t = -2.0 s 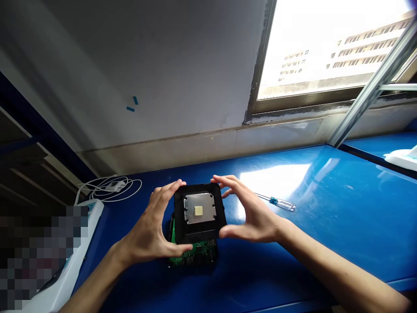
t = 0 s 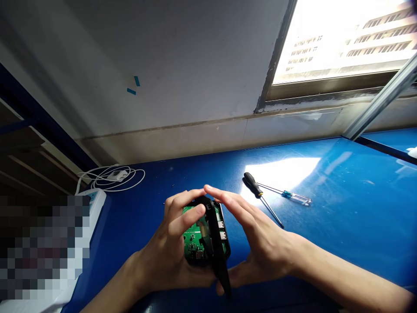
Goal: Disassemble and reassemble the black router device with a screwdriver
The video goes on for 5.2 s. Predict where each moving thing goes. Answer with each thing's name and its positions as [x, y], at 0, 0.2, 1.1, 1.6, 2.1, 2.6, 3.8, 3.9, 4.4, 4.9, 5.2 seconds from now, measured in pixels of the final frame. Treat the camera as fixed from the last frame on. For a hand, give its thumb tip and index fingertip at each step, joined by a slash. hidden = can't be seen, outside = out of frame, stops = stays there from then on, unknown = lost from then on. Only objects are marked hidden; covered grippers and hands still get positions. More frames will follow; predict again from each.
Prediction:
black router cover with label: [216, 243] [213, 244] [204, 224] [207, 217] [204, 224] [203, 227] stops
left hand: [223, 267]/[205, 207] [226, 283]/[195, 206] [203, 264]/[166, 181] [191, 250]/[179, 183] [189, 251]/[194, 191] [185, 257]/[197, 197] [188, 259]/[199, 201] [189, 259]/[198, 202] [189, 261]/[200, 206] [190, 261]/[197, 213] [190, 265]/[196, 211]
right hand: [217, 284]/[222, 193] [216, 278]/[213, 191] [224, 251]/[227, 170] [225, 249]/[233, 167] [224, 259]/[218, 172] [224, 269]/[210, 182] [222, 267]/[207, 186] [221, 266]/[207, 187] [222, 269]/[207, 189] stops

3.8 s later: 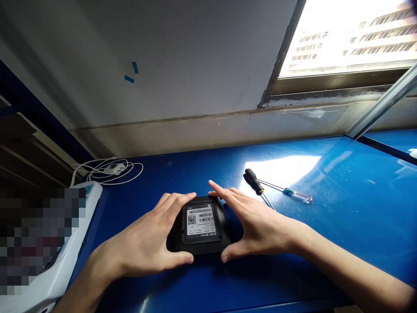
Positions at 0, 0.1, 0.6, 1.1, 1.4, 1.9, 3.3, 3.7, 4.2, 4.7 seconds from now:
black router cover with label: [201, 224] [201, 224] [200, 224] [202, 225] [203, 225] [215, 236] stops
black and yellow screwdriver: [260, 190] [260, 190] [260, 190] [260, 190] [260, 190] [261, 190] [216, 169] [253, 177] [253, 180] [246, 186]
small screw: hidden hidden hidden hidden hidden hidden [192, 195] [231, 204] [227, 210] [220, 220]
left hand: [187, 254]/[199, 196] [188, 255]/[199, 197] [188, 257]/[201, 202] [189, 256]/[197, 208] [188, 260]/[196, 207] [193, 259]/[191, 206] [216, 288]/[207, 220] [207, 279]/[203, 220] [220, 246]/[214, 213] [208, 217]/[218, 212]
right hand: [222, 263]/[208, 182] [221, 262]/[208, 182] [221, 265]/[208, 185] [224, 266]/[208, 185] [222, 265]/[207, 187] [243, 174]/[249, 163] [222, 162]/[233, 144] [257, 163]/[258, 157] [258, 164]/[257, 157] [246, 172]/[245, 163]

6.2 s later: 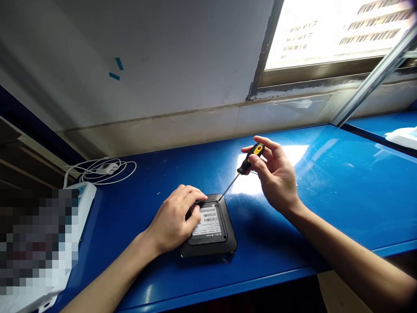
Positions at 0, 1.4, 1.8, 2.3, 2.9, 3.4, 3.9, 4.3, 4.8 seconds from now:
black and yellow screwdriver: [244, 168] [244, 170] [244, 170] [242, 171] [239, 173] [235, 171] [188, 157] [181, 155] [201, 154]
small screw: hidden hidden hidden hidden hidden hidden [156, 177] [158, 176] [170, 177]
left hand: [197, 204]/[207, 202] [202, 211]/[218, 204] [202, 211]/[215, 205] [202, 212]/[215, 205] [202, 212]/[216, 204] [199, 204]/[207, 196] [198, 204]/[203, 203] stops
right hand: [250, 154]/[254, 140] [242, 157]/[253, 142] [244, 156]/[254, 141] [241, 157]/[252, 142] [237, 161]/[247, 144] [238, 160]/[246, 146] [189, 150]/[200, 138] [179, 148]/[189, 139] [201, 144]/[210, 137]

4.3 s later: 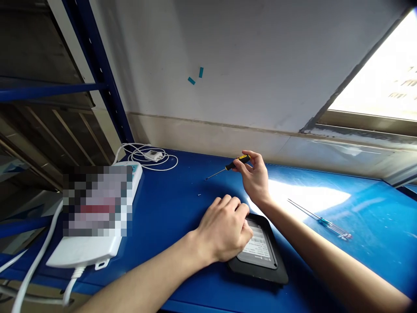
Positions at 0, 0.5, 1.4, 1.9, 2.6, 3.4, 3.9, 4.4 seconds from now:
black and yellow screwdriver: [231, 166] [255, 172] [294, 222] [293, 224] [294, 224] [242, 182] [226, 177] [227, 178]
small screw: [207, 179] [222, 185] [275, 265] [275, 268] [276, 265] hidden hidden hidden
left hand: [244, 221]/[246, 219] [245, 222]/[247, 220] [250, 220]/[251, 221] [255, 227]/[258, 231] [261, 264]/[284, 272] [272, 280]/[273, 278] [277, 276]/[271, 278] [271, 268]/[265, 272]
right hand: [234, 159]/[242, 154] [263, 164]/[268, 158] [305, 208]/[291, 194] [303, 209]/[289, 194] [301, 209]/[288, 195] [249, 175]/[255, 166] [231, 169]/[238, 162] [231, 170]/[238, 163]

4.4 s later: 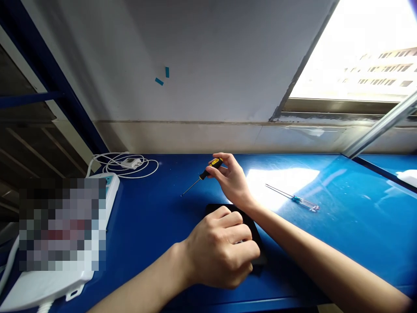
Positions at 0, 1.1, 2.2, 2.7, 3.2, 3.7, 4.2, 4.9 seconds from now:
black and yellow screwdriver: [205, 174] [237, 186] [240, 197] [242, 195] [243, 194] [241, 196] [242, 195] [268, 180]
small screw: [181, 196] [218, 204] [214, 238] [215, 237] [215, 238] [216, 241] [216, 241] hidden
left hand: [249, 252]/[245, 257] [216, 200]/[228, 208] [220, 228]/[226, 198] [220, 230]/[226, 199] [223, 235]/[225, 201] [219, 240]/[228, 203] [222, 239]/[228, 205] [224, 278]/[233, 205]
right hand: [207, 166]/[214, 157] [241, 173]/[241, 166] [242, 182]/[240, 171] [245, 179]/[243, 169] [245, 179]/[243, 169] [242, 182]/[241, 170] [245, 180]/[243, 166] [274, 165]/[277, 152]

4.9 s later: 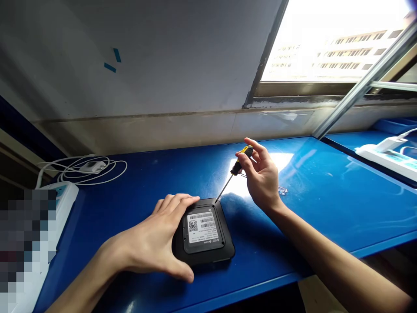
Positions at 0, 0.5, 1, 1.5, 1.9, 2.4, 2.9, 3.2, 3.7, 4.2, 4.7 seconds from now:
left hand: [190, 278]/[202, 200] [188, 265]/[201, 197] [187, 253]/[200, 196] [188, 256]/[199, 195] stops
right hand: [239, 153]/[243, 140] [235, 158]/[241, 142] [245, 155]/[244, 142] [238, 156]/[243, 147] [249, 153]/[244, 142] [249, 153]/[245, 138] [250, 152]/[244, 138] [242, 154]/[241, 145] [244, 153]/[242, 146] [249, 151]/[242, 142] [236, 155]/[241, 142]

